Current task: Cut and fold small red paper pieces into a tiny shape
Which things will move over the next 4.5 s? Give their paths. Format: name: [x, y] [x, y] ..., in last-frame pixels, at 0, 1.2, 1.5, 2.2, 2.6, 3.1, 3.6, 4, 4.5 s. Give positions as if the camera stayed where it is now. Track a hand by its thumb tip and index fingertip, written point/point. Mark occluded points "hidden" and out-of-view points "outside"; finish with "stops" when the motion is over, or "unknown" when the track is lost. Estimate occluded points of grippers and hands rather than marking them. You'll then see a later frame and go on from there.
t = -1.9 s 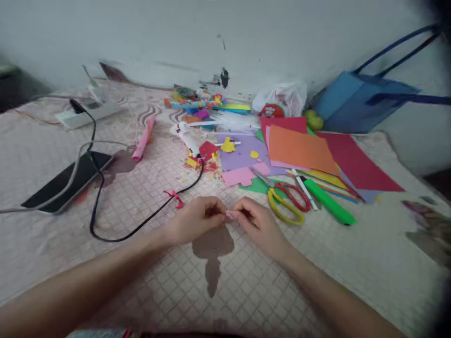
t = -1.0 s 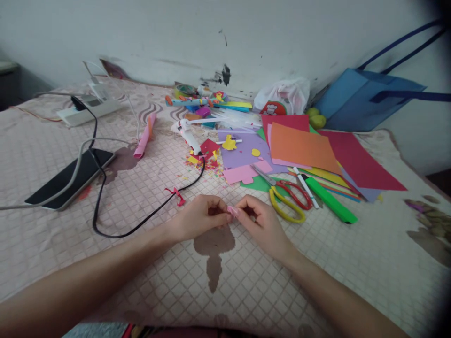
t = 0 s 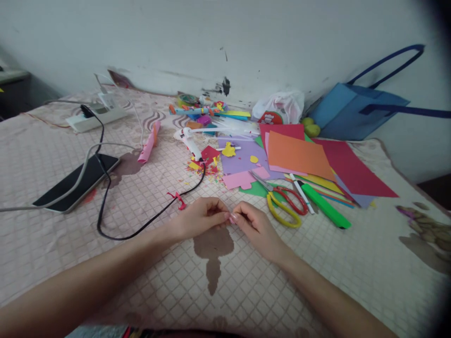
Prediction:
tiny folded pink paper: [232, 219] [232, 214] [247, 193] [233, 158] stops
right hand: [234, 214]/[236, 225] [234, 210]/[236, 220] [248, 190]/[248, 198] [231, 156]/[231, 150] [248, 154]/[248, 157] [274, 199]/[281, 195] [278, 204]/[284, 194] [279, 198]/[285, 193] [221, 152]/[223, 152]

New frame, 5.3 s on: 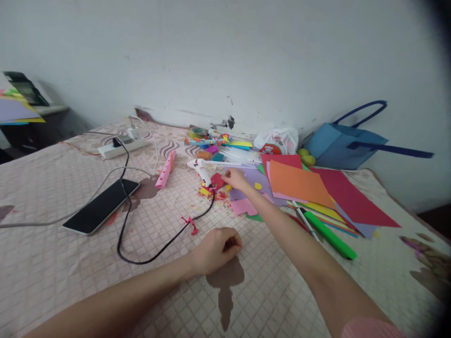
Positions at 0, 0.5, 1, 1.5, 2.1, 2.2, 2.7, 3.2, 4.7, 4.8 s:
small red paper piece: [218, 180] [227, 173] [241, 205] [237, 217] [242, 228] [242, 226] [245, 221] [244, 219] [248, 236] [248, 239]
left hand: [236, 250]/[242, 252] [236, 251]/[241, 252] [239, 224]/[238, 220] [229, 214]/[232, 217] [234, 220]/[231, 214] [236, 224]/[233, 214] [230, 225]/[230, 213] [226, 238]/[237, 227] [240, 239]/[242, 240] [242, 240]/[241, 241]
right hand: [222, 176]/[223, 173] [235, 167]/[235, 168] [258, 208]/[254, 205] [253, 237]/[243, 236] [254, 239]/[243, 233] [254, 238]/[244, 232] [254, 234]/[248, 229] [251, 238]/[245, 226] [249, 237]/[248, 229] [248, 239]/[246, 233]

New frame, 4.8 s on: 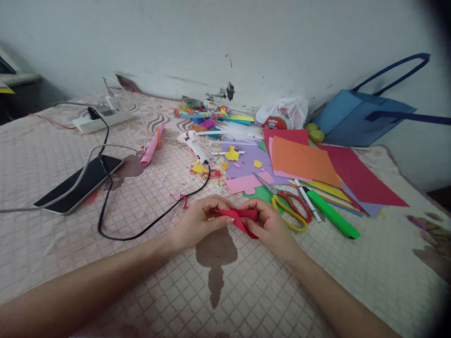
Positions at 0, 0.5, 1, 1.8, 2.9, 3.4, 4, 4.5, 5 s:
small red paper piece: [241, 219] [240, 218] [236, 222] stops
left hand: [234, 220]/[233, 221] [234, 220]/[226, 219] [233, 221]/[227, 206] [233, 222]/[228, 208] [232, 213]/[227, 216] [228, 206]/[225, 214] [233, 218]/[229, 220] [234, 218]/[229, 221] [229, 207]/[227, 217]
right hand: [242, 219]/[240, 212] [243, 216]/[242, 213] [240, 217]/[241, 216] [239, 217]/[238, 221] [243, 216]/[243, 222] [243, 215]/[243, 222] [246, 211]/[241, 223] [240, 218]/[240, 225] [242, 217]/[243, 224]

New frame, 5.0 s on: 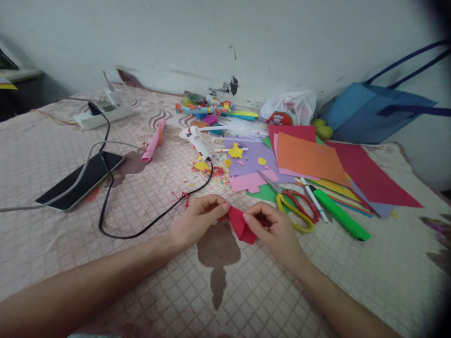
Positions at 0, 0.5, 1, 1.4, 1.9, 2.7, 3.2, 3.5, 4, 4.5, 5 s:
small red paper piece: [240, 224] [240, 226] [243, 229] [244, 233] [245, 235] [246, 227] [245, 225] [245, 227] [242, 233] [243, 236] [241, 232]
left hand: [232, 206]/[230, 217] [233, 210]/[228, 215] [233, 206]/[228, 217] [238, 216]/[233, 223] [242, 224]/[238, 229] [248, 238]/[239, 244] [250, 249]/[245, 241] [244, 231]/[237, 235] [236, 213]/[230, 221] [239, 217]/[232, 224] [237, 221]/[228, 227]
right hand: [246, 216]/[247, 224] [246, 218]/[246, 225] [247, 217]/[249, 227] [245, 218]/[248, 227] [245, 218]/[248, 228] [250, 214]/[255, 225] [250, 211]/[252, 221] [248, 213]/[251, 223] [245, 216]/[249, 227] [242, 220]/[248, 229] [237, 224]/[242, 229]

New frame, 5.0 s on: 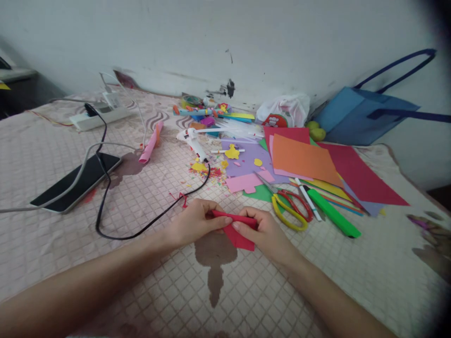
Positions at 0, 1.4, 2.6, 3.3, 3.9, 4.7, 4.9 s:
small red paper piece: [237, 231] [243, 197] [209, 148] [220, 160] stops
scissors with yellow and red handles: [285, 202] [303, 185] [252, 222] [249, 221] stops
left hand: [234, 221]/[225, 227] [240, 193]/[230, 196] [202, 155]/[208, 157] [214, 162]/[219, 170] stops
right hand: [233, 223]/[238, 229] [288, 195]/[285, 192] [239, 230]/[239, 228] [241, 225]/[235, 226] [239, 227]/[235, 228] [235, 228]/[243, 237] [232, 230]/[242, 237]

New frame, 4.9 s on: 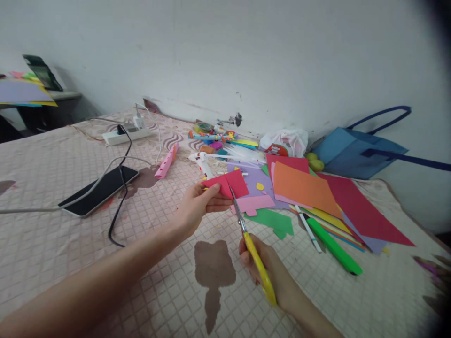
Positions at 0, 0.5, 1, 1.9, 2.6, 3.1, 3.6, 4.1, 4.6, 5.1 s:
small red paper piece: [227, 185] [231, 194] [231, 196] [229, 198] [228, 201] [239, 228] [244, 237] [249, 230] [249, 224] [246, 226]
scissors with yellow and red handles: [249, 241] [250, 241] [251, 241] [250, 241] [256, 233] [279, 220] [288, 222] stops
red paper strip: hidden hidden hidden [242, 196] [233, 201] [226, 204] stops
left hand: [223, 185]/[225, 191] [228, 192]/[229, 197] [230, 195]/[231, 199] [230, 197]/[233, 201] [230, 199]/[233, 202] [246, 229]/[240, 235] [248, 227]/[242, 230] [242, 228]/[238, 216] [241, 229]/[241, 224] [247, 230]/[241, 231]
right hand: [234, 250]/[243, 258] [242, 247]/[235, 252] [244, 246]/[239, 254] [244, 244]/[244, 256] [246, 233]/[249, 246] [274, 221]/[271, 220] [247, 236]/[255, 249] [260, 227]/[259, 224] [258, 232]/[257, 226] [252, 232]/[255, 240]

